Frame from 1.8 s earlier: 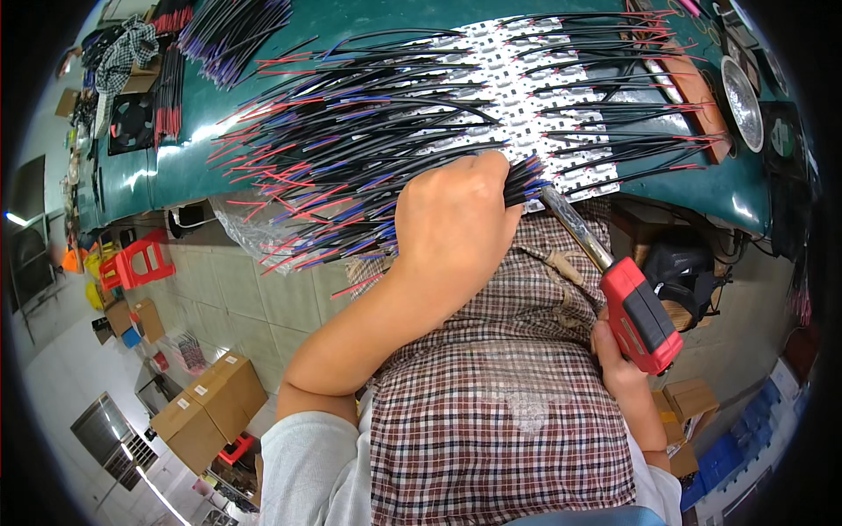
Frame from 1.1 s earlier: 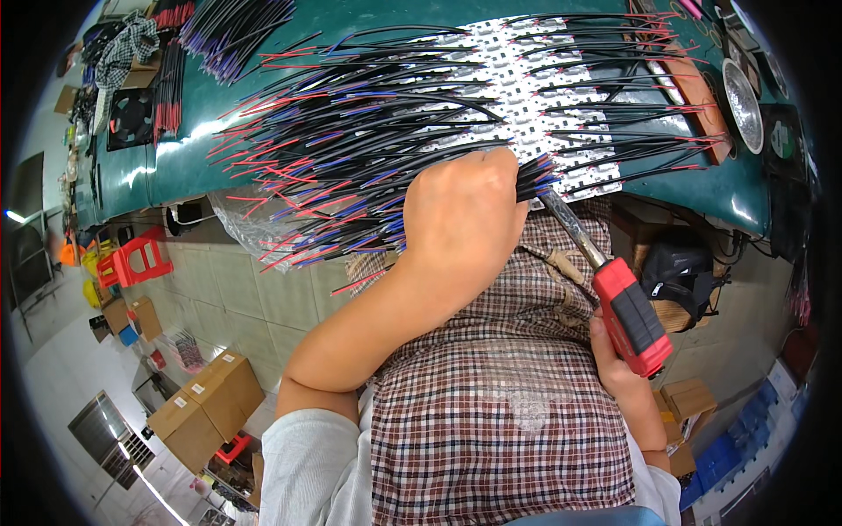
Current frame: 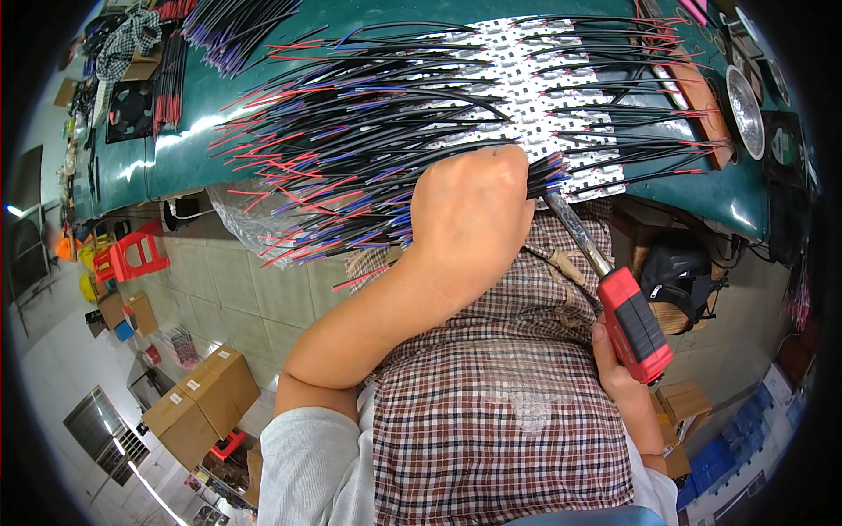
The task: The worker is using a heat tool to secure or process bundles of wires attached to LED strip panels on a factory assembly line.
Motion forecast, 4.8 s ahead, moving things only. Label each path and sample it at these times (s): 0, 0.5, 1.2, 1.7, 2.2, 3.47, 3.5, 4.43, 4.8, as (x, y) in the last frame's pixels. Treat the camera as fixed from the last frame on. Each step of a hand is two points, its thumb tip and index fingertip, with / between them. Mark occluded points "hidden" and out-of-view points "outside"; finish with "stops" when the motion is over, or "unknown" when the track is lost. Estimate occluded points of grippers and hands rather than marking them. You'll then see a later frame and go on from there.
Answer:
red soldering gun: (625, 304) (630, 302) (644, 305) (655, 301) (661, 312) (619, 310) (619, 310) (625, 315) (638, 319)
bundle of black wires with blue tips: (488, 197) (491, 197) (493, 197) (476, 188) (470, 165) (491, 221) stops
left hand: (521, 195)/(505, 186) (519, 195)/(504, 189) (520, 195)/(506, 189) (522, 185)/(504, 169) (513, 167)/(506, 135) (525, 215)/(509, 207) stops
right hand: (592, 329)/(600, 316) (596, 328)/(603, 309) (598, 331)/(605, 318) (609, 325)/(613, 311) (615, 335)/(616, 324) (590, 336)/(599, 320) (590, 336)/(599, 320) (593, 339)/(599, 325) (598, 346)/(607, 331)

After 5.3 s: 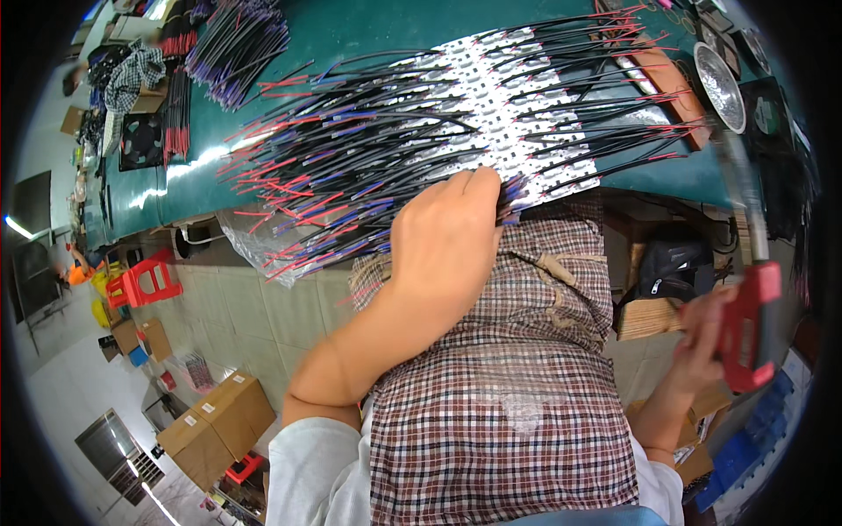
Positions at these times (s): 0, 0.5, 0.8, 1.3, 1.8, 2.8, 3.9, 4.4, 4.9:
red soldering gun: (758, 300) (790, 304) (786, 280) (773, 255) (767, 244) (702, 141) (705, 149) (708, 164) (706, 165)
bundle of black wires with blue tips: (454, 221) (513, 233) (488, 247) (499, 231) (499, 232) (458, 238) (477, 183) (448, 159) (546, 171)
left hand: (493, 212)/(483, 201) (546, 230)/(565, 189) (515, 229)/(529, 178) (537, 215)/(553, 174) (528, 221)/(536, 171) (488, 222)/(463, 163) (510, 166)/(521, 116) (477, 138)/(462, 84) (576, 163)/(573, 92)
right hand: (712, 304)/(723, 288) (753, 299)/(762, 287) (748, 282)/(754, 266) (733, 261)/(737, 244) (726, 253)/(731, 240) (647, 161)/(669, 116) (636, 164)/(664, 113) (637, 177)/(665, 127) (640, 175)/(664, 127)

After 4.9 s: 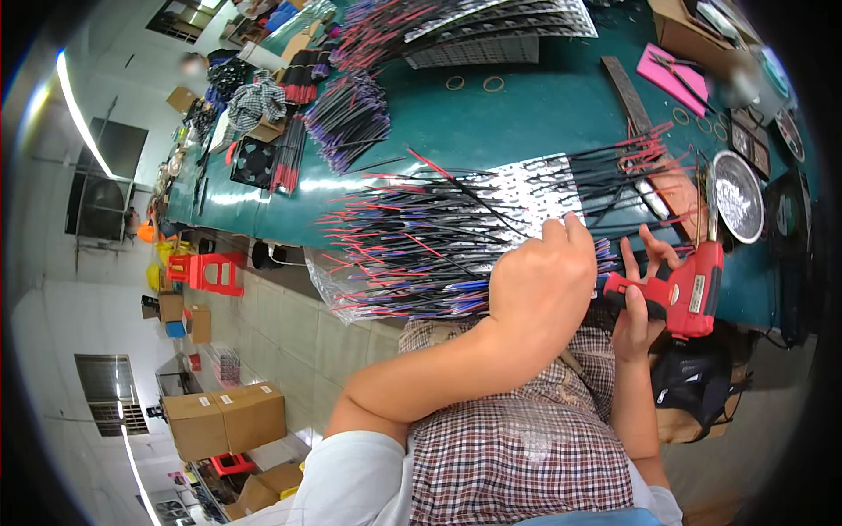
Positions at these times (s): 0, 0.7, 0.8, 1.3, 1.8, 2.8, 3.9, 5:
red soldering gun: (699, 274) (696, 260) (696, 253) (698, 263) (696, 271) stops
bundle of black wires with blue tips: (539, 276) (484, 256) (472, 247) (484, 221) (501, 240) (486, 223) (478, 219) (417, 85)
left hand: (566, 272)/(570, 216) (505, 239)/(494, 204) (502, 232)/(489, 202) (510, 206)/(505, 197) (533, 226)/(547, 188) (521, 215)/(506, 172) (512, 206)/(486, 173) (430, 62)/(437, 83)
right hand: (631, 285)/(665, 240) (645, 273)/(669, 232) (641, 266)/(663, 227) (639, 272)/(663, 232) (627, 286)/(663, 240) (625, 293)/(660, 245) (628, 285)/(662, 241) (628, 297)/(663, 248)

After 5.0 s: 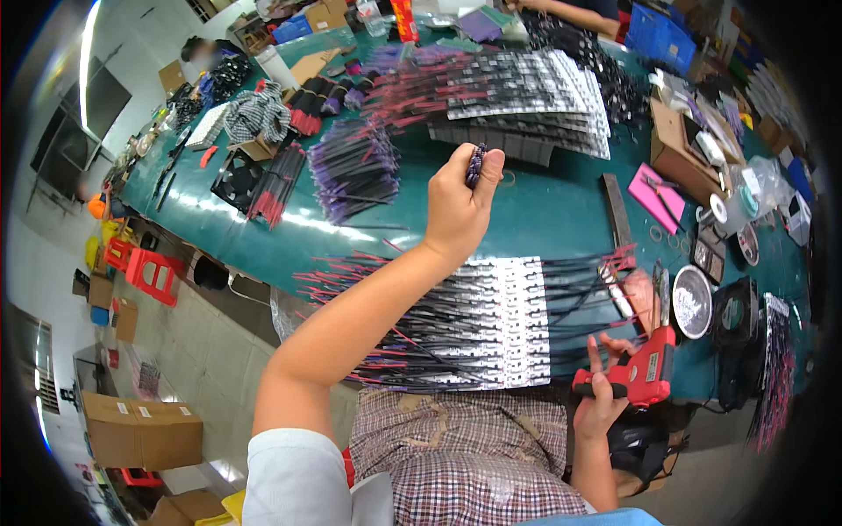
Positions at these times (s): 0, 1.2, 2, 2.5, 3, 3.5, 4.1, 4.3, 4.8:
red soldering gun: (654, 355) (602, 348) (588, 345) (597, 346) (590, 345) (588, 346) (605, 346) (609, 347) (614, 354)
bundle of black wires with blue tips: (472, 171) (473, 261) (479, 263) (481, 260) (480, 261) (482, 265) (481, 265) (479, 262) (473, 259)
left hand: (496, 156)/(487, 173) (499, 265)/(487, 257) (501, 266)/(488, 259) (500, 264)/(486, 258) (499, 265)/(487, 259) (500, 266)/(489, 262) (499, 269)/(490, 262) (500, 268)/(492, 257) (501, 259)/(497, 244)
right hand: (598, 375)/(628, 338) (565, 381)/(576, 360) (556, 376)/(560, 367) (562, 377)/(570, 364) (557, 378)/(562, 368) (554, 378)/(559, 368) (567, 378)/(577, 359) (573, 377)/(580, 362) (574, 383)/(582, 367)

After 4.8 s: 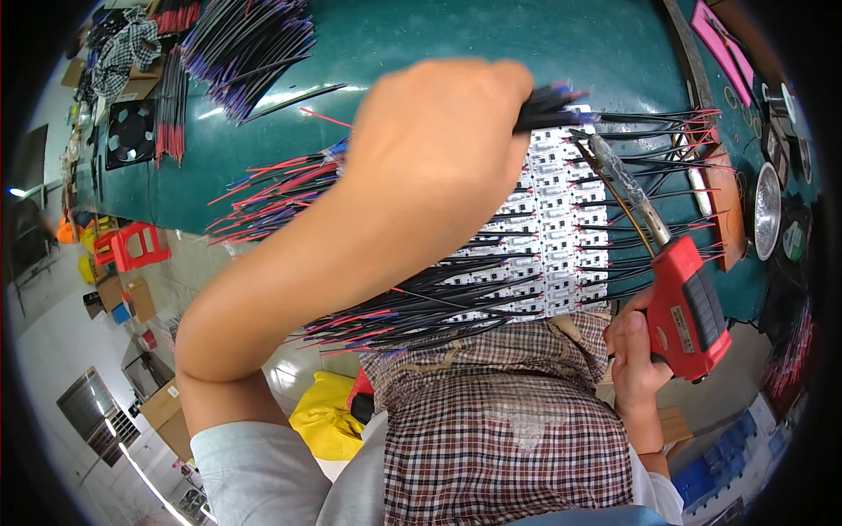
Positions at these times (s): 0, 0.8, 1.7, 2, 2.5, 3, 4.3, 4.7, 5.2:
red soldering gun: (682, 280) (641, 265) (649, 272) (644, 270) (658, 279) (671, 282) (632, 284) (645, 289) (638, 287)
bundle of black wires with blue tips: (460, 129) (470, 143) (472, 138) (470, 137) (475, 137) (458, 133) (471, 163) (475, 160) (468, 153)
left hand: (514, 123)/(503, 95) (513, 147)/(489, 135) (515, 140)/(490, 130) (516, 140)/(498, 129) (511, 139)/(497, 130) (516, 129)/(499, 107) (513, 168)/(494, 154) (512, 165)/(494, 153) (511, 155)/(499, 143)
right hand: (627, 313)/(637, 287) (597, 302)/(606, 281) (602, 309)/(611, 291) (600, 308)/(606, 290) (608, 308)/(617, 289) (622, 311)/(631, 292) (587, 322)/(597, 300) (597, 324)/(609, 301) (595, 324)/(604, 300)

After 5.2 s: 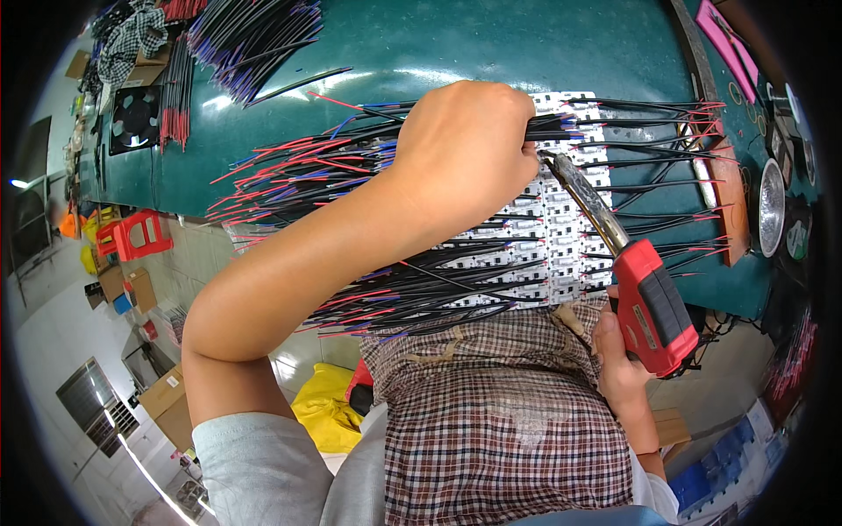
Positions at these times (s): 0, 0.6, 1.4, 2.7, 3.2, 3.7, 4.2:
red soldering gun: (645, 281) (658, 294) (673, 303) (636, 294) (644, 306) (636, 302) (657, 311)
bundle of black wires with blue tips: (476, 138) (482, 139) (467, 115) (479, 175) (479, 164) stops
left hand: (519, 141)/(507, 129) (521, 145)/(505, 135) (531, 107)/(513, 85) (521, 182)/(504, 167) (522, 171)/(506, 158) stops
right hand: (600, 318)/(610, 293) (604, 322)/(616, 295) (624, 327)/(629, 311) (589, 328)/(588, 306) (597, 334)/(603, 315) (588, 336)/(588, 312) (606, 338)/(613, 318)

